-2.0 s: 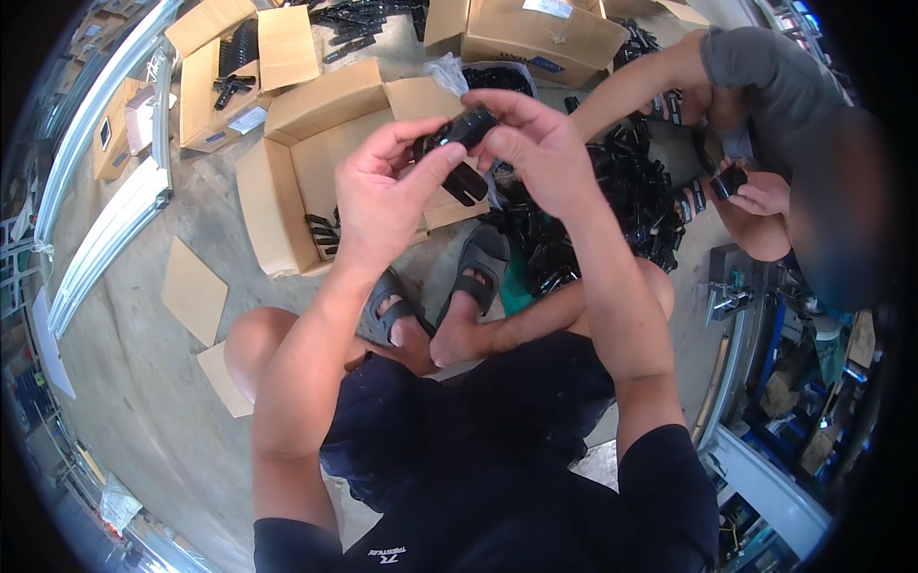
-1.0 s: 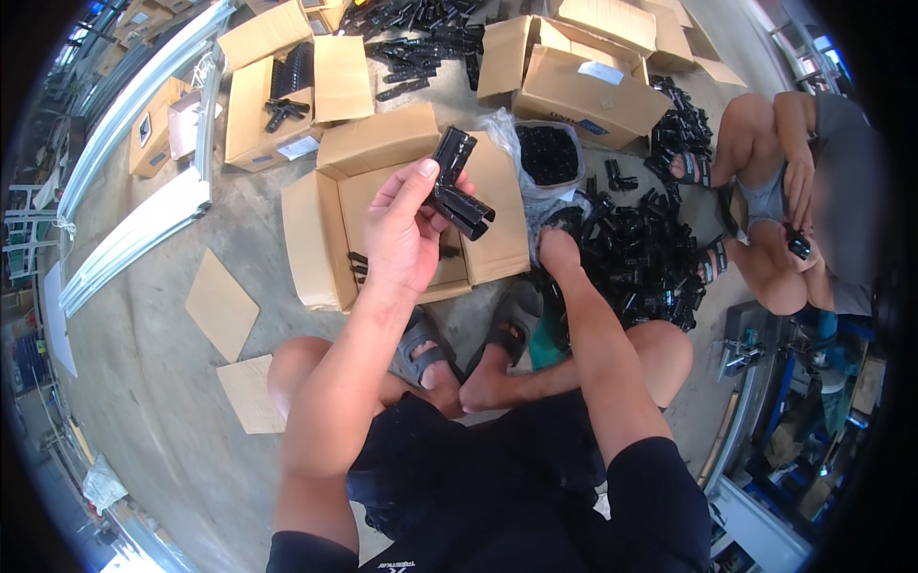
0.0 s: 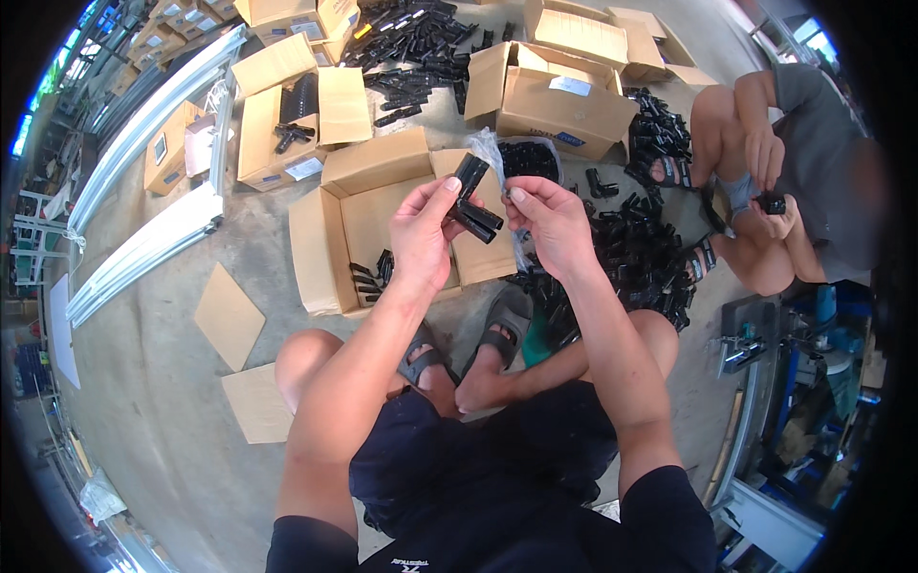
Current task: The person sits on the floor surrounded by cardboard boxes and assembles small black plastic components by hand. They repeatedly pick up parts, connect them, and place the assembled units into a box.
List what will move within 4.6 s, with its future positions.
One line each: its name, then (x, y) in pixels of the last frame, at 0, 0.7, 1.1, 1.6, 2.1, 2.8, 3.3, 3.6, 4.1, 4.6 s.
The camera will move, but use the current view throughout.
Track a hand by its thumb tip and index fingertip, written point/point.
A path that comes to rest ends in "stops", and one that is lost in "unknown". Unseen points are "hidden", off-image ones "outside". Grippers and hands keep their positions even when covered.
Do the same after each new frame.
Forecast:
black L-shaped pipe joint: (470, 201) (477, 201) (479, 202) (484, 203) (490, 200) (492, 200) stops
small metal nut: (506, 192) (495, 195) (484, 201) hidden hidden hidden hidden hidden hidden hidden
left hand: (450, 183)/(456, 183) (464, 186)/(464, 181) (468, 189)/(464, 182) (476, 189)/(471, 181) (481, 190)/(475, 181) (484, 191)/(480, 181) stops
right hand: (518, 190)/(508, 187) (500, 198)/(497, 189) (493, 202)/(495, 189) (492, 201)/(496, 195) (499, 197)/(489, 205) (501, 201)/(493, 207) (509, 196)/(499, 201) stops

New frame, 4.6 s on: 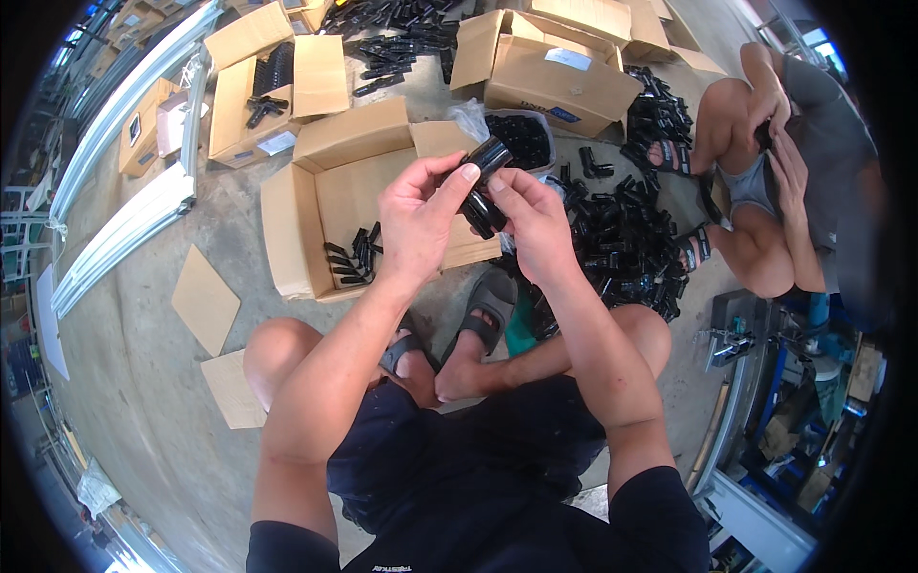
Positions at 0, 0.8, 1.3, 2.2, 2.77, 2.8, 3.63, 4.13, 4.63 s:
black L-shaped pipe joint: (482, 182) (483, 182) (453, 181) (500, 173) (499, 189) (498, 187) (411, 116) (365, 128) (400, 149)
left hand: (468, 171)/(466, 158) (470, 171)/(468, 158) (437, 152)/(448, 163) (483, 194)/(479, 156) (488, 211)/(491, 174) (488, 211)/(491, 174) (421, 134)/(405, 112) (381, 137)/(356, 115) unknown
right hand: (489, 184)/(485, 186) (492, 182)/(485, 184) (479, 226)/(454, 193) (508, 183)/(516, 151) (504, 197)/(508, 163) (504, 197)/(508, 163) (549, 146)/(550, 150) (505, 147)/(506, 147) (519, 140)/(526, 135)

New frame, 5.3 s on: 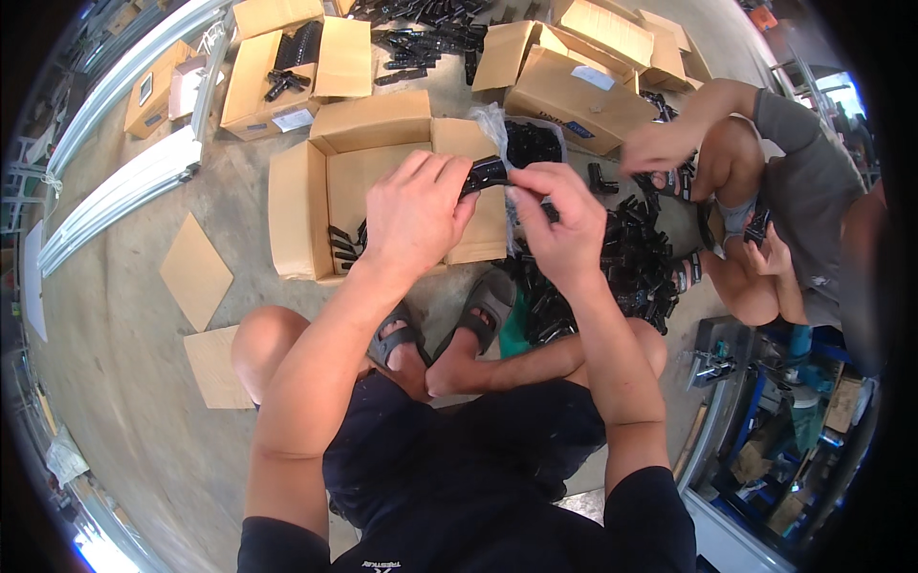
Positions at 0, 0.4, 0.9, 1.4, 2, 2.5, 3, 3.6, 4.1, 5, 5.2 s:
black L-shaped pipe joint: (482, 176) (500, 174) (498, 177) (503, 175) (504, 179) (519, 179) (509, 178) (472, 157) (451, 147) (428, 320) (384, 289)
left hand: (468, 197)/(465, 170) (484, 199)/(489, 170) (485, 197)/(487, 169) (494, 197)/(488, 182) (506, 198)/(500, 168) (520, 191)/(516, 157) (510, 185)/(506, 159) (453, 142)/(458, 133) (425, 130)/(439, 125) (408, 300)/(407, 289) (362, 286)/(369, 282)
right hand: (519, 190)/(522, 176) (511, 200)/(507, 180) (511, 192)/(510, 169) (512, 190)/(509, 177) (528, 189)/(521, 157) (535, 180)/(531, 150) (544, 161)/(529, 151) (523, 225)/(522, 224) (521, 228)/(523, 223) (492, 274)/(487, 274) (507, 249)/(502, 249)

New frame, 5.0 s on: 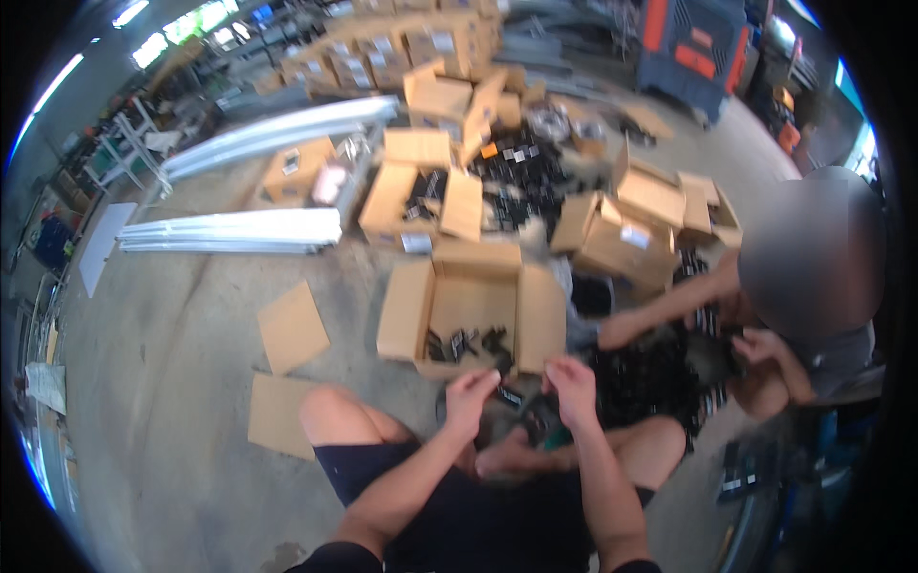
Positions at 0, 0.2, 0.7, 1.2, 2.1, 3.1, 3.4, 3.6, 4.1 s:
black L-shaped pipe joint: (503, 393) (475, 367) (454, 358) (462, 352) (462, 365) (488, 384) stops
left hand: (493, 374)/(493, 369) (461, 361)/(465, 361) (439, 353)/(444, 350) (446, 346)/(451, 343) (443, 359)/(449, 354) (478, 384)/(477, 374) stops
right hand: (553, 364)/(550, 364) (564, 359)/(561, 361) (529, 402)/(530, 401) (511, 410)/(513, 411) (513, 365)/(511, 358) (497, 382)/(496, 383) (498, 386)/(496, 387) stops

